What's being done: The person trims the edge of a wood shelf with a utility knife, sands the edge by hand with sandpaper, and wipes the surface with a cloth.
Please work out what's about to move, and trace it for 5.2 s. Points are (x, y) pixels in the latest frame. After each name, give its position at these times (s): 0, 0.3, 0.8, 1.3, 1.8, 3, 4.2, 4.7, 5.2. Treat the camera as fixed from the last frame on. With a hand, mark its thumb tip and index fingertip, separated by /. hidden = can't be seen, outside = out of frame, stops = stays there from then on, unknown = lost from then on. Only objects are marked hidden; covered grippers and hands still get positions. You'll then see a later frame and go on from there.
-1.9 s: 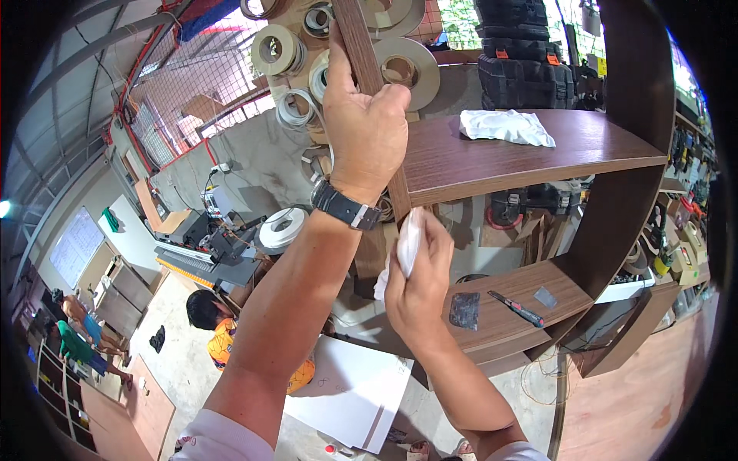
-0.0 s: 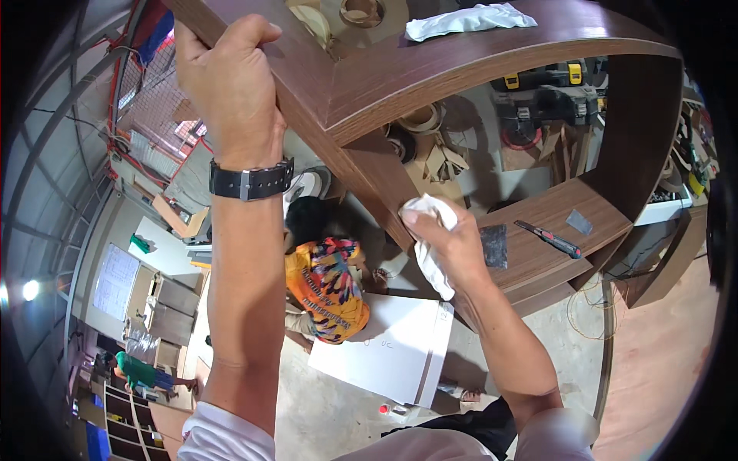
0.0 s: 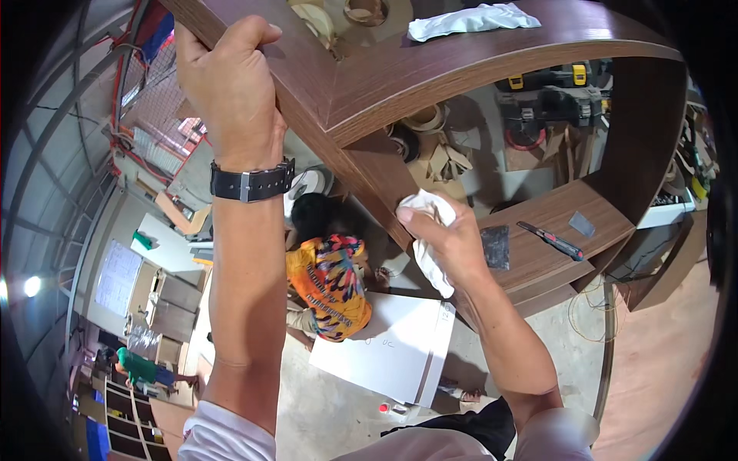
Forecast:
crumpled white cloth: (430, 219) (437, 215) (448, 205) (442, 212) (401, 214) (429, 262) (495, 373) (512, 356) (530, 295)
left hand: (262, 21)/outside (257, 23)/outside (240, 30)/(209, 10) (232, 32)/(201, 9) (235, 35)/(205, 13) (254, 31)/(222, 5) (466, 295)/(437, 260) (411, 173)/(291, 128) unknown
right hand: (406, 216)/(408, 217) (394, 213)/(397, 216) (395, 218)/(392, 219) (401, 226)/(397, 220) (375, 252)/(369, 217) (403, 275)/(408, 241) (500, 366)/(501, 357) (515, 347)/(515, 335) (533, 277)/(531, 272)

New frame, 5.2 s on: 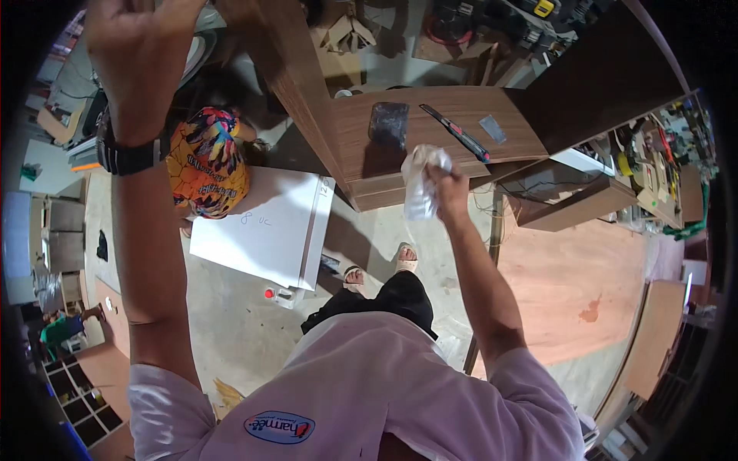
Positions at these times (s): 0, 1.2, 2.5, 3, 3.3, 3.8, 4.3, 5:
crumpled white cloth: (422, 182) (423, 134) stops
blue and red utility knife: (459, 135) (315, 183) (118, 197) (219, 175) (242, 168) (292, 167) (294, 184) (318, 198)
right hand: (428, 164)/(426, 158) (310, 170)/(337, 97) (75, 43)/outside (166, 62)/(261, 1) (154, 23)/outside (216, 31)/outside (278, 130)/(309, 76) (309, 167)/(334, 126)

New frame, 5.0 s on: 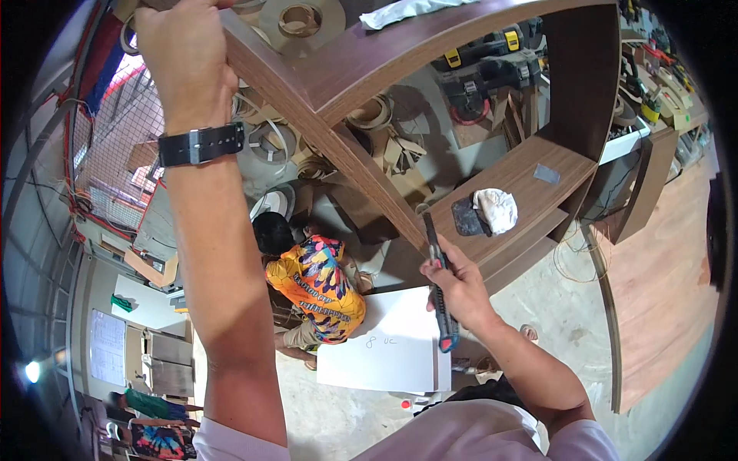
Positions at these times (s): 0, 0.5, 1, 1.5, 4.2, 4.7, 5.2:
blue and red utility knife: (441, 288) (437, 274) (429, 283) (390, 267) (454, 307) (439, 293) (412, 286)
left hand: outside outside outside outside/(181, 2) unknown
right hand: (428, 266)/(433, 234) (415, 248)/(411, 214) (418, 270)/(425, 228) (380, 274)/(405, 218) (449, 304)/(452, 285) (434, 295)/(437, 269) (413, 303)/(412, 264)

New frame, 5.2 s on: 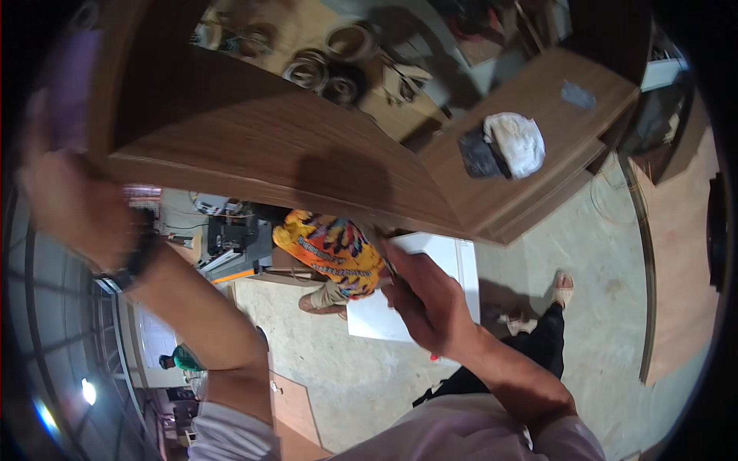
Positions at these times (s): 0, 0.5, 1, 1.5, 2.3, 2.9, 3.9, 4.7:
blue and red utility knife: (392, 271) (529, 291) (614, 258) (631, 250) (656, 254) (677, 229) (593, 273) (582, 255)
left hand: (62, 129)/(44, 109) (457, 219)/(443, 213) (424, 228)/(410, 226) (280, 177)/(197, 198) (536, 225)/(498, 213) (550, 200)/(519, 191) (488, 217)/(451, 221) (496, 219)/(450, 230)
right hand: (398, 291)/(387, 244) (523, 290)/(525, 264) (606, 257)/(602, 241) (625, 248)/(620, 230) (651, 263)/(650, 244) (671, 229)/(667, 216) (590, 274)/(585, 258) (579, 260)/(573, 239)

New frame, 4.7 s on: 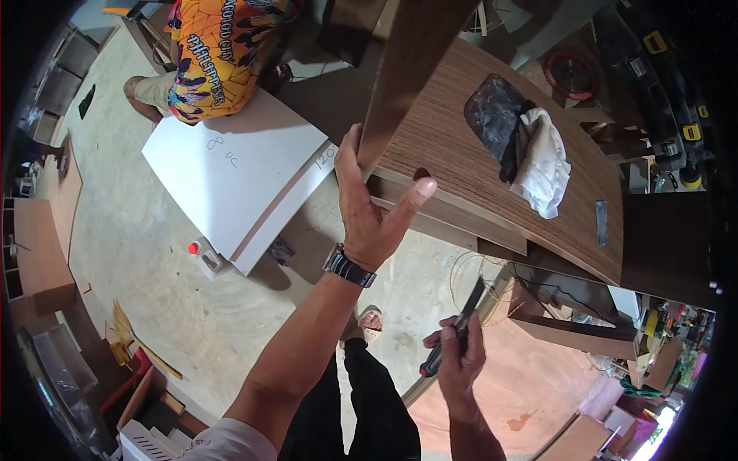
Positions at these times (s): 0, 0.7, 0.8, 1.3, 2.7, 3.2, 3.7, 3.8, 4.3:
blue and red utility knife: (457, 331) (421, 250) (414, 250) (394, 250) (386, 251) (368, 253) (423, 280) (452, 292) (461, 281)
left hand: (428, 191)/(351, 132) (324, 241)/(322, 218) (318, 251)/(315, 229) (285, 291)/(283, 271) (305, 274)/(306, 249) (314, 265)/(313, 239) (354, 257)/(367, 232) (408, 259)/(430, 225) (378, 245)/(381, 205)
right hand: (448, 332)/(464, 306) (407, 247)/(440, 212) (402, 242)/(437, 207) (379, 239)/(409, 203) (378, 250)/(410, 211) (369, 242)/(399, 202) (415, 271)/(445, 240) (447, 283)/(477, 258) (450, 276)/(483, 250)

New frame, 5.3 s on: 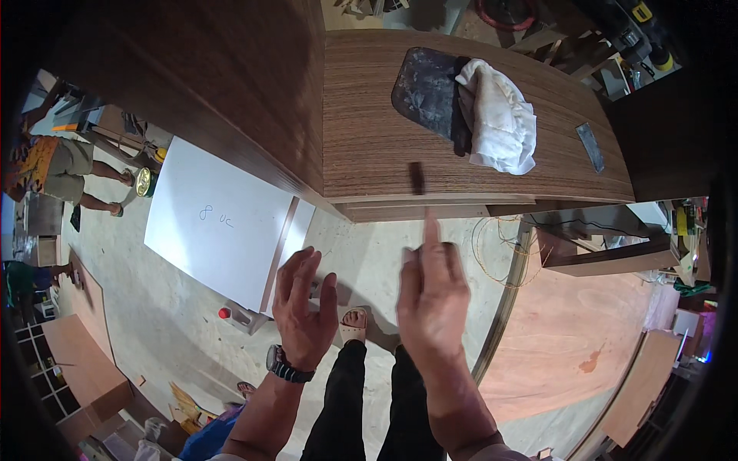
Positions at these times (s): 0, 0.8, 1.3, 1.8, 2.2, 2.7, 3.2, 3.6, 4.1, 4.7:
blue and red utility knife: (420, 260) (341, 280) (509, 274) (467, 263) (425, 264) (427, 273) (520, 296) (465, 271) (393, 283) (515, 280)
left hand: (327, 279)/(319, 253) (317, 285)/(313, 263) (455, 243)/(468, 191) (393, 216)/(378, 146) (403, 247)/(364, 181) (404, 250)/(370, 184) (456, 251)/(468, 202) (394, 258)/(355, 206) (340, 288)/(338, 257) (441, 244)/(422, 187)
right hand: (405, 263)/(419, 218) (341, 280)/(348, 233) (498, 267)/(520, 231) (456, 262)/(478, 219) (422, 268)/(437, 217) (424, 278)/(432, 227) (510, 294)/(534, 263) (454, 271)/(475, 230) (379, 282)/(387, 239) (498, 279)/(520, 247)

